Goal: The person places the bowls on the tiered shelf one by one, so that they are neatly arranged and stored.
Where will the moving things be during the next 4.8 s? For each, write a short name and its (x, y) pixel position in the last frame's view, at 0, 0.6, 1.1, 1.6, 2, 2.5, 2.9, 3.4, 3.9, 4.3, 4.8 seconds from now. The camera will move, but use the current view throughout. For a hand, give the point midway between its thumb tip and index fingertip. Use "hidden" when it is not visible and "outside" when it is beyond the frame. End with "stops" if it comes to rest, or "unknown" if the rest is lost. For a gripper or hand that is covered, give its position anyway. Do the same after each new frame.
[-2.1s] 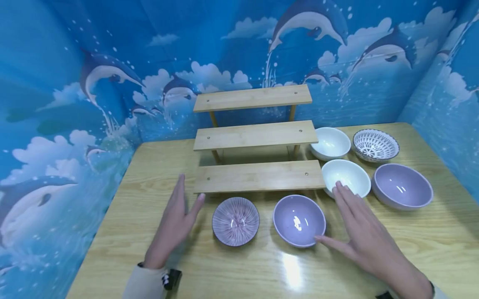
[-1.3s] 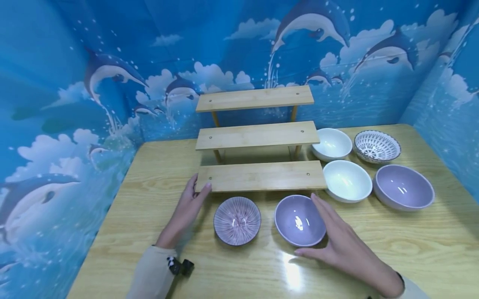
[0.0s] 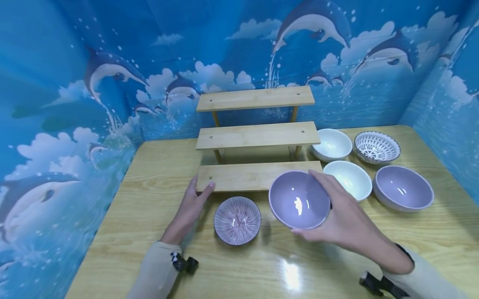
plain purple bowl: (299, 200) (285, 115) (259, 91) (236, 88) stops
purple striped bowl: (237, 221) (237, 221) (237, 221) (237, 221) (237, 221) (237, 221) (237, 221) (237, 221) (237, 221) (238, 223) (260, 214)
right hand: (300, 200) (285, 112) (261, 88) (237, 85) (239, 80) (268, 95) (289, 162) (265, 219) (239, 222) (238, 222) (262, 212)

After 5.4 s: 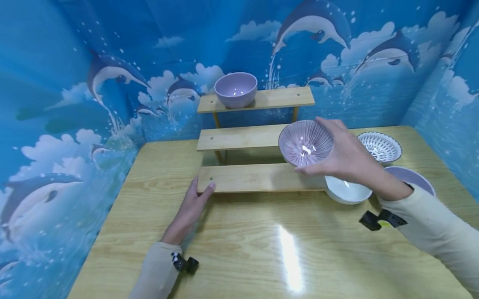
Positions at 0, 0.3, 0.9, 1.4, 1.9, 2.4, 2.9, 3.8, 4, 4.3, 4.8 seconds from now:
purple striped bowl: (306, 145) (310, 107) (286, 87) (279, 84) stops
plain purple bowl: (410, 182) (410, 182) (410, 182) (410, 182) (410, 182) (410, 182) (410, 182) (410, 186) (416, 175) (402, 158) (343, 135)
right hand: (305, 142) (310, 102) (288, 81) (280, 75) (313, 74) (386, 126) (411, 174) (411, 183) (418, 173) (404, 156) (345, 130)

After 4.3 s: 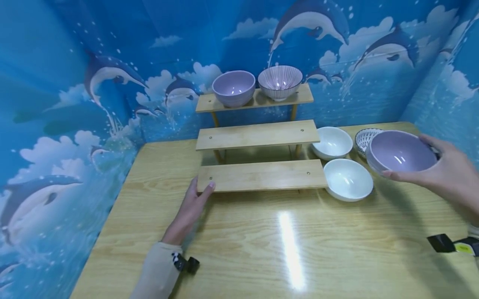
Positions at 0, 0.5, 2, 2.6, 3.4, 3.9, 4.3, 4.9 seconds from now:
plain purple bowl: (402, 154) (341, 132) (236, 127) stops
plain white bowl: (348, 180) (348, 180) (348, 180) (348, 180) (348, 180) (348, 180) (351, 179) (366, 155)
right hand: (404, 152) (344, 127) (237, 124) (274, 120) (351, 163) (350, 179) (355, 179) (369, 155)

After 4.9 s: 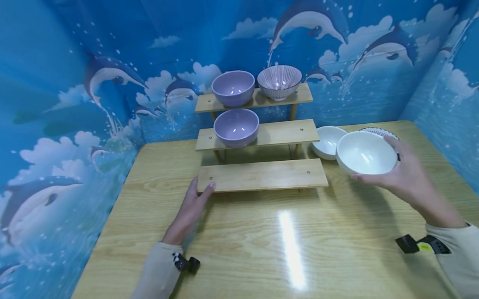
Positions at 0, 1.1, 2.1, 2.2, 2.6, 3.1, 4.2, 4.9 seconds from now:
plain white bowl: (366, 154) (291, 123) (286, 123) stops
black and white patterned bowl: (382, 134) (382, 134) (382, 134) (382, 134) (382, 134) (379, 143) (388, 139) (343, 166)
right hand: (369, 154) (295, 121) (332, 116) (345, 117) (380, 130) (385, 143) (391, 139) (347, 167)

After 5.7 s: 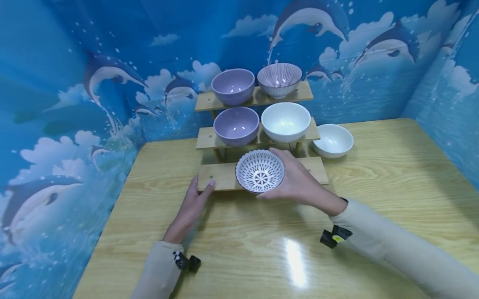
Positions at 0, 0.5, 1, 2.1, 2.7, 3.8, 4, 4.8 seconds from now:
black and white patterned bowl: (260, 172) (237, 172) stops
plain white bowl: (333, 140) (333, 140) (333, 140) (333, 140) (332, 139) (351, 138) (356, 140) (325, 161)
right hand: (264, 172) (239, 173) (266, 172) (347, 147) (331, 142) (352, 139) (357, 141) (329, 160)

